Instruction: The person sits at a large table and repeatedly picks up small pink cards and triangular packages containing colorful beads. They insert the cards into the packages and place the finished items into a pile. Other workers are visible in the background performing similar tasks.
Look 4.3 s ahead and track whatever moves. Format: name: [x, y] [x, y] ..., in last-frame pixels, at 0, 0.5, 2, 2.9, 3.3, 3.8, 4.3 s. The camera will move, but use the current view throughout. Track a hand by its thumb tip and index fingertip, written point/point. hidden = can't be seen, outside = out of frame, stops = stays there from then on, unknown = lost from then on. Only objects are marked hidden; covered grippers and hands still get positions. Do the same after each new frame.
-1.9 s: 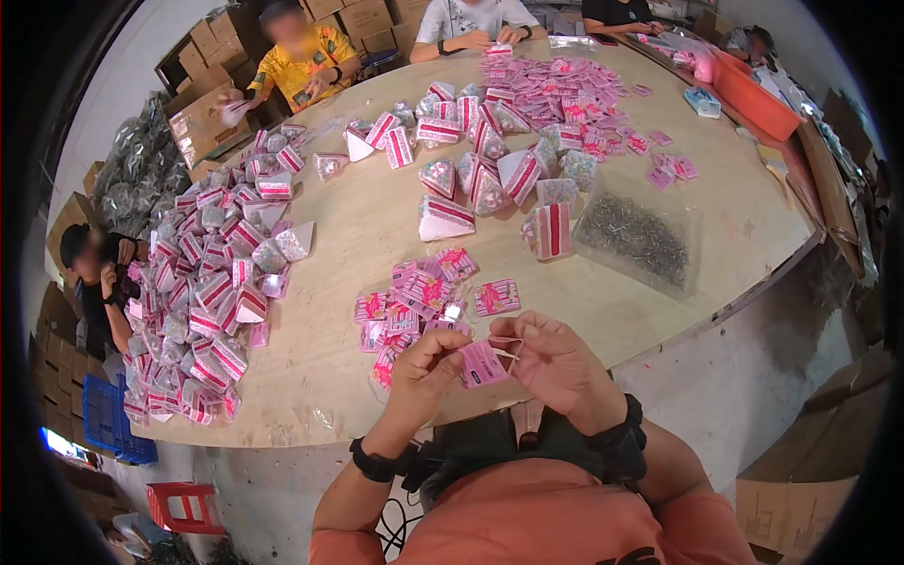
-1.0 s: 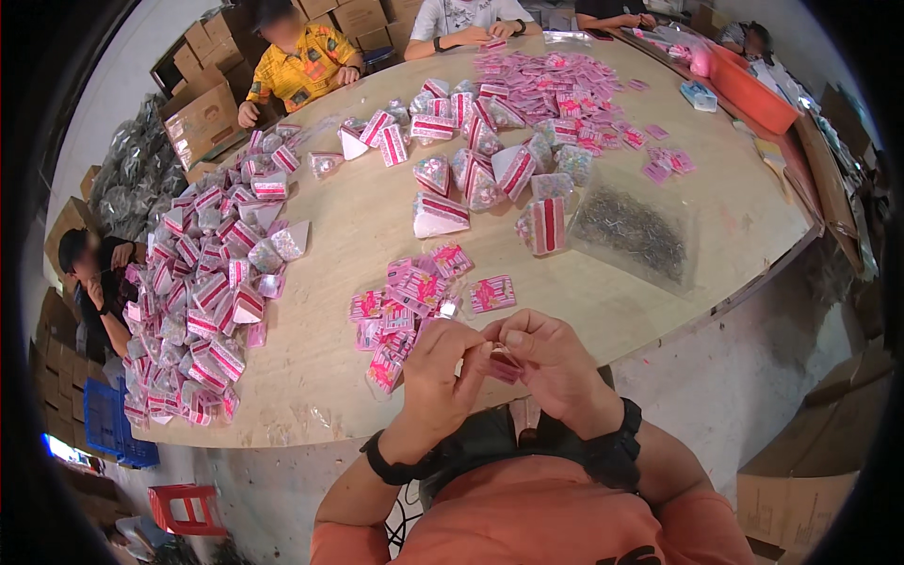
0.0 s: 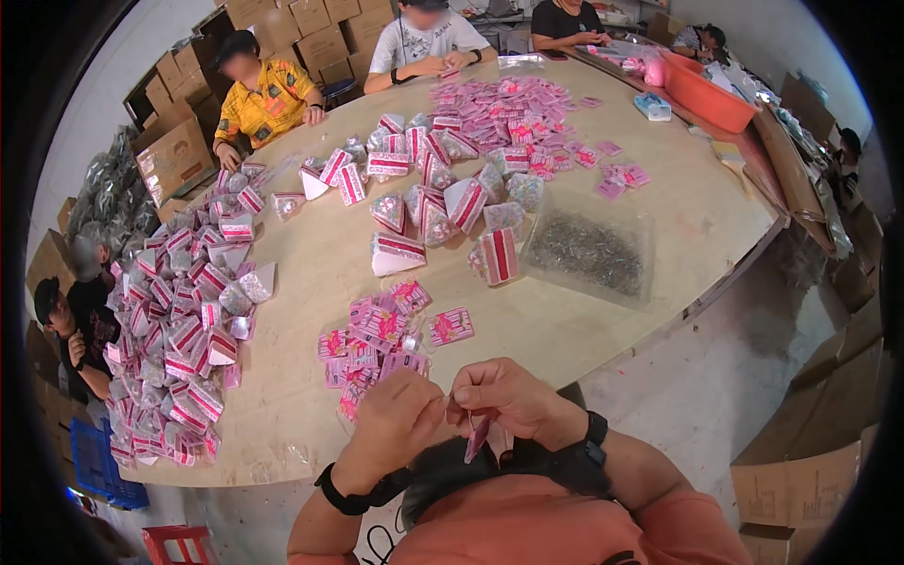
pink tag card with string: [476, 435] [486, 427] [543, 376] stops
triangular cake-slice package with colorful beads: [494, 257] [494, 257] [494, 257] [464, 263] [460, 271] [462, 259] [484, 81]
left hand: [440, 404]/[435, 395] [448, 389]/[447, 396] [463, 346]/[455, 337] [462, 255]/[449, 237] [450, 274]/[433, 237] [467, 287]/[451, 243] [502, 111]/[436, 51]
right hand: [460, 393]/[458, 399] [458, 399]/[458, 384] [554, 327]/[547, 330] [558, 335]/[550, 334] [558, 333]/[551, 334] [559, 331]/[553, 332] [553, 336]/[549, 335]

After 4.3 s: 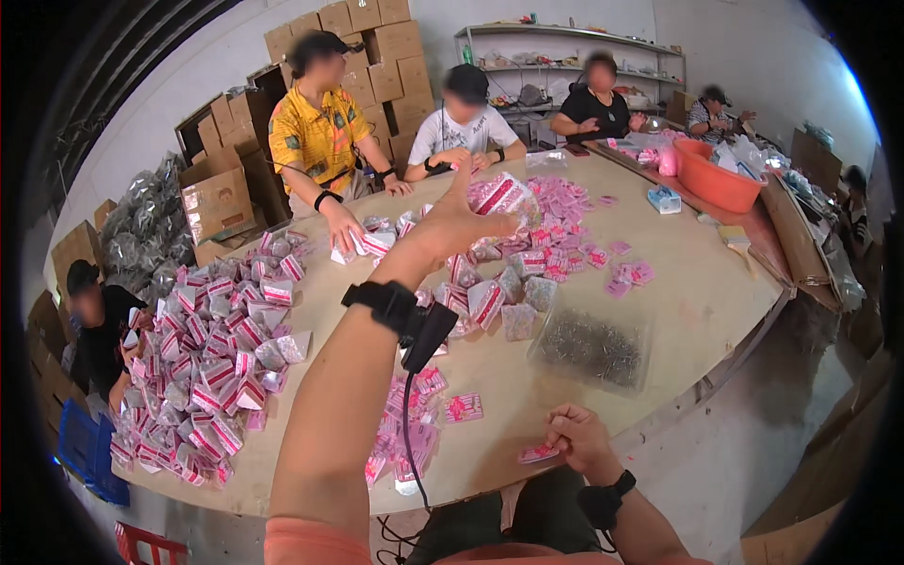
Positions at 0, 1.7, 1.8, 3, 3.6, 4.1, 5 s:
pink tag card with string: [538, 453] [400, 462] [399, 463] hidden hidden [448, 444] [435, 445]
triangular cake-slice package with colorful beads: [501, 201] [375, 403] [376, 404] [381, 404] [379, 403] [402, 408] [398, 411]
left hand: [514, 231]/[465, 168] [407, 428]/[383, 390] [408, 429]/[384, 391] [417, 429]/[384, 393] [417, 428]/[381, 398] [413, 430]/[411, 395] [414, 428]/[407, 395]
right hand: [553, 421]/[549, 420] [427, 431]/[419, 418] [425, 432]/[419, 419] unknown

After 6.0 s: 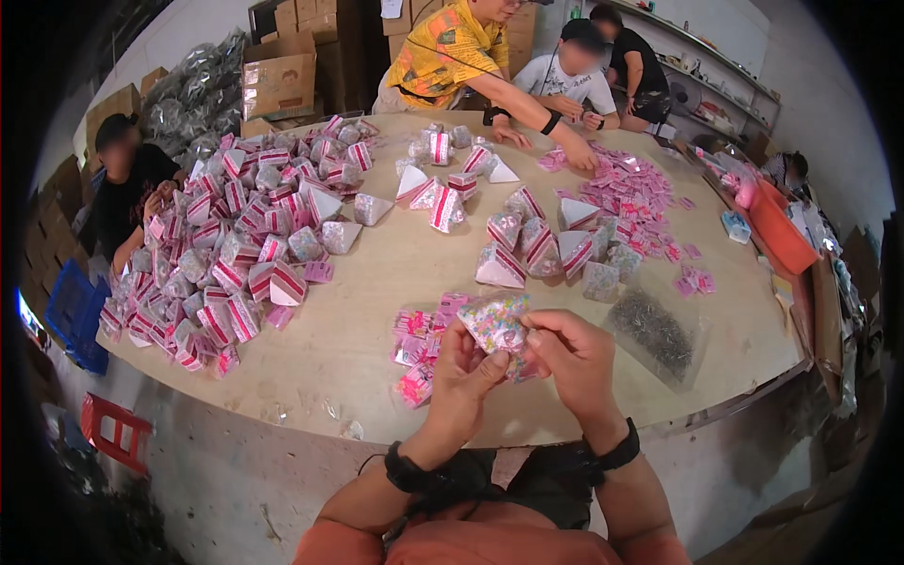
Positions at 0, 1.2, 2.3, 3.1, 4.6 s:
pink tag card with string: [528, 370] hidden hidden [495, 427] hidden
triangular cake-slice package with colorful beads: [496, 326] [482, 324] [477, 323] [466, 351] [362, 264]
left hand: [506, 351]/[489, 317] [511, 360]/[459, 309] [503, 361]/[449, 314] [490, 391]/[444, 338] [547, 370]/[530, 341]
right hand: [536, 338]/[526, 322] [531, 366]/[529, 349] [533, 349]/[533, 341] [504, 386]/[509, 378] [773, 336]/[769, 338]

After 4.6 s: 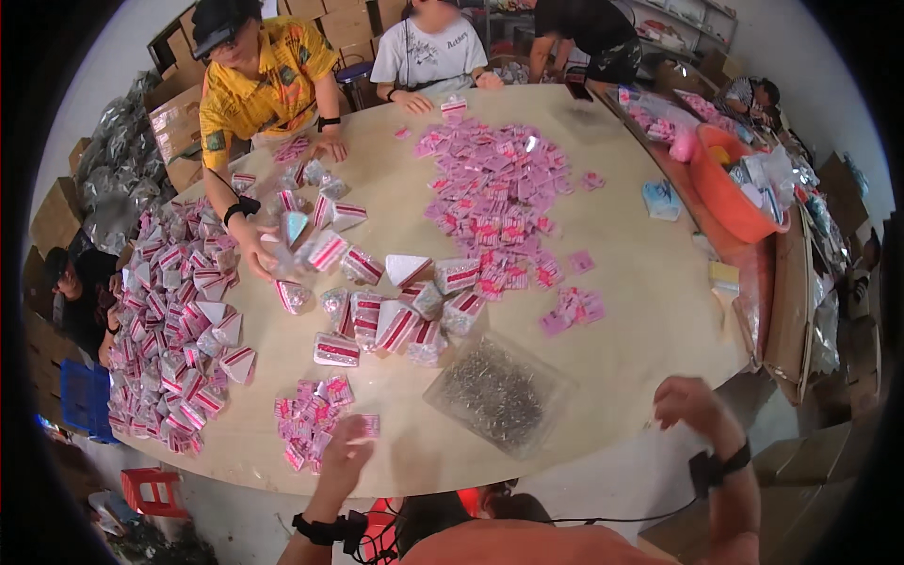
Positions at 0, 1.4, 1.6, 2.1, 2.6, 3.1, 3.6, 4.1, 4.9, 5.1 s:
large heap of pink cards: [494, 184] [551, 159] [567, 167] [508, 134] [511, 141] [577, 158] [548, 141] [548, 141] [578, 160] [597, 181]
left hand: [373, 448]/[361, 421] [484, 484]/[493, 457] [471, 482]/[487, 455] [475, 499]/[480, 468] [488, 514]/[487, 487] [481, 503]/[482, 475] [485, 501]/[481, 467] [487, 508]/[484, 478] [478, 508]/[470, 481] [475, 501]/[469, 475]
right hand: [659, 402]/[656, 400] [581, 264]/[571, 229] [618, 254]/[607, 231] [468, 153]/[456, 132] [447, 172]/[443, 150] [548, 205]/[543, 188] [430, 209]/[418, 195] [500, 149]/[498, 137] [538, 153]/[539, 138] [567, 168]/[568, 154]

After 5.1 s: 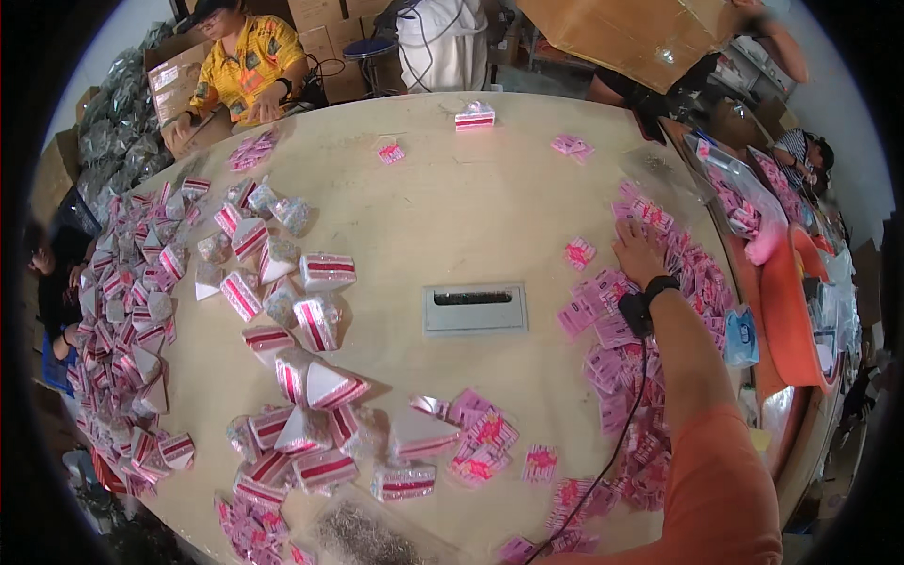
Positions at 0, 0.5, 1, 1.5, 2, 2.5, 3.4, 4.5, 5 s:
large heap of pink cards: [664, 318] [697, 336] [682, 391] stops
left hand: outside outside outside outside outside outside outside [247, 446]/[218, 432] [271, 437]/[232, 419]
right hand: [618, 245]/[624, 223] [567, 284]/[573, 250] [537, 353]/[536, 319] [541, 466]/[537, 427] [573, 370]/[573, 324] [533, 462]/[527, 418] [587, 460]/[582, 432] [572, 482]/[574, 472] [552, 479]/[552, 466]

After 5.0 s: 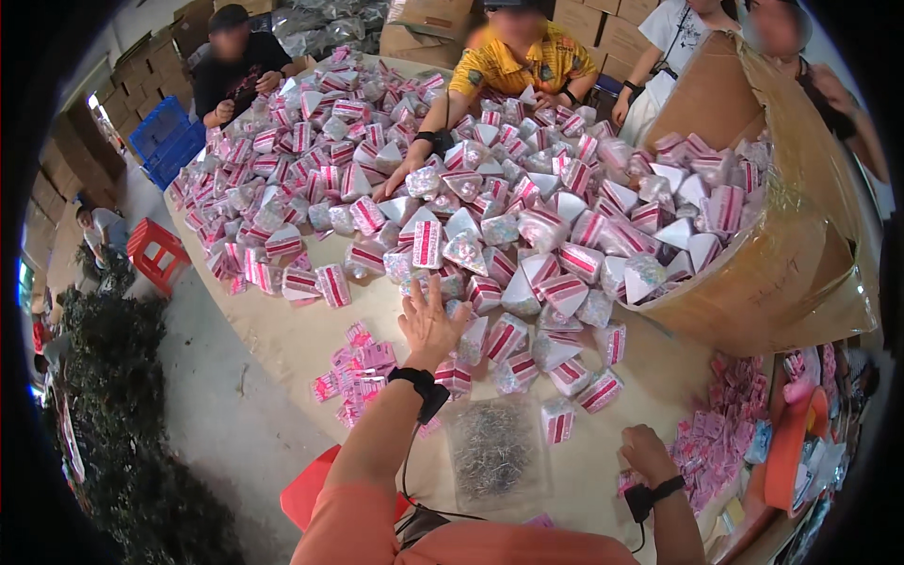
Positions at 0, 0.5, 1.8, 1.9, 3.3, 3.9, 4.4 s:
large heap of pink cards: [720, 424] [720, 424] [720, 424] [720, 424] [720, 424] [720, 424] [707, 451]
left hand: [466, 310]/[434, 277] [476, 318]/[447, 284] [454, 311]/[428, 279] [453, 312]/[428, 279] [433, 368]/[409, 334] [431, 365]/[407, 333] [440, 364]/[416, 332]
right hand: [625, 449]/[628, 440] [624, 441]/[627, 434] [642, 440]/[644, 437] [644, 438]/[645, 435] [622, 499]/[621, 499] [630, 505]/[628, 503] [688, 456]/[689, 449]

